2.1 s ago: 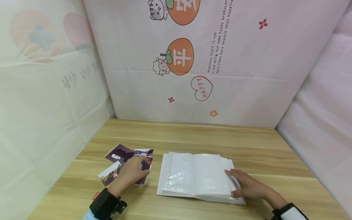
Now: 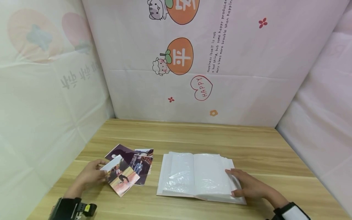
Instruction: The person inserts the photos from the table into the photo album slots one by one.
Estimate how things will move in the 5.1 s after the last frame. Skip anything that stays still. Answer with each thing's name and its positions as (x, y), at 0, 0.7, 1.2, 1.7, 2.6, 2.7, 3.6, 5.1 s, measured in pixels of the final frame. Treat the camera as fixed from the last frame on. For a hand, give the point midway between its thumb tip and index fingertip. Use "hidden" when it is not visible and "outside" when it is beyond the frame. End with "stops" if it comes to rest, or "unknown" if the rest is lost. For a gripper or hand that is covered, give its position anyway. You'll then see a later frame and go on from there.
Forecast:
photo of a runner on a red track: (120, 175) (134, 167) (158, 170) (181, 177) (188, 181) (190, 179) (203, 167) (194, 135)
left hand: (111, 170) (127, 157) (152, 156) (173, 159) (180, 164) (180, 163) (181, 195) (180, 193)
right hand: (232, 181) (228, 162) (214, 160) (199, 161) (195, 162) (198, 161) (213, 154) (210, 134)

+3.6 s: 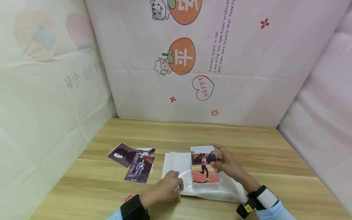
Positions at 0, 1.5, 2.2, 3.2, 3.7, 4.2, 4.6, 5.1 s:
photo of a runner on a red track: (205, 165) (196, 134) (191, 137) (185, 143) (184, 143) (184, 146) (183, 150) (182, 154)
right hand: (214, 153) (211, 133) (203, 136) (195, 135) (194, 135) (191, 137) (189, 141) (189, 144)

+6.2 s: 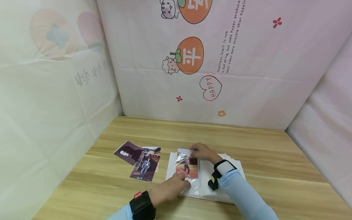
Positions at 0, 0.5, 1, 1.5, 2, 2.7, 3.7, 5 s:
photo of a runner on a red track: (187, 164) (186, 168) (185, 171) stops
left hand: (187, 191) (187, 190) (187, 190) (187, 190) (187, 190) (186, 191) (186, 191) (148, 168)
right hand: (193, 153) (193, 154) (193, 156) (193, 154) (203, 165) (222, 176) stops

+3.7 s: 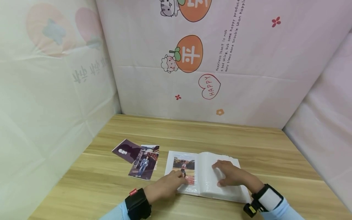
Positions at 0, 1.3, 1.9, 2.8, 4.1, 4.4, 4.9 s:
photo of a person in blue denim: (144, 165) (144, 165) (144, 165) (145, 163) (188, 169) (190, 171) (191, 172)
left hand: (184, 189) (147, 166) (144, 165) (140, 156) (181, 164) (183, 166) (184, 167)
right hand: (219, 176) (219, 177) (220, 177) (220, 176) (220, 176) (219, 172) (207, 157)

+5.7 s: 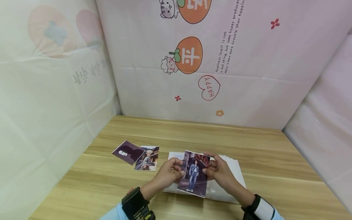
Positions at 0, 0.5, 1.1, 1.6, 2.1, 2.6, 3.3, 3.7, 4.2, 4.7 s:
photo of a person in blue denim: (194, 174) (212, 167) (225, 168) (226, 163) (223, 144) (221, 139) (218, 136) (216, 139) (218, 143) (217, 143)
left hand: (187, 169) (196, 184) (206, 194) (208, 195) (210, 192) (218, 192) stops
right hand: (207, 162) (224, 156) (237, 157) (239, 153) (238, 137) (236, 134) (232, 135) stops

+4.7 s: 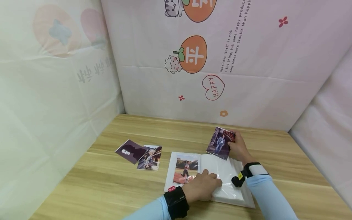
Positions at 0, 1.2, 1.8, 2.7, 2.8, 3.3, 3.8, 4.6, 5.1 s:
photo of a person in blue denim: (221, 144) (219, 148) (219, 155) (218, 162) (218, 163) (217, 168) (216, 171) stops
right hand: (234, 136) (229, 140) (226, 146) (224, 151) (223, 151) (222, 154) (221, 157) (224, 157) (233, 168)

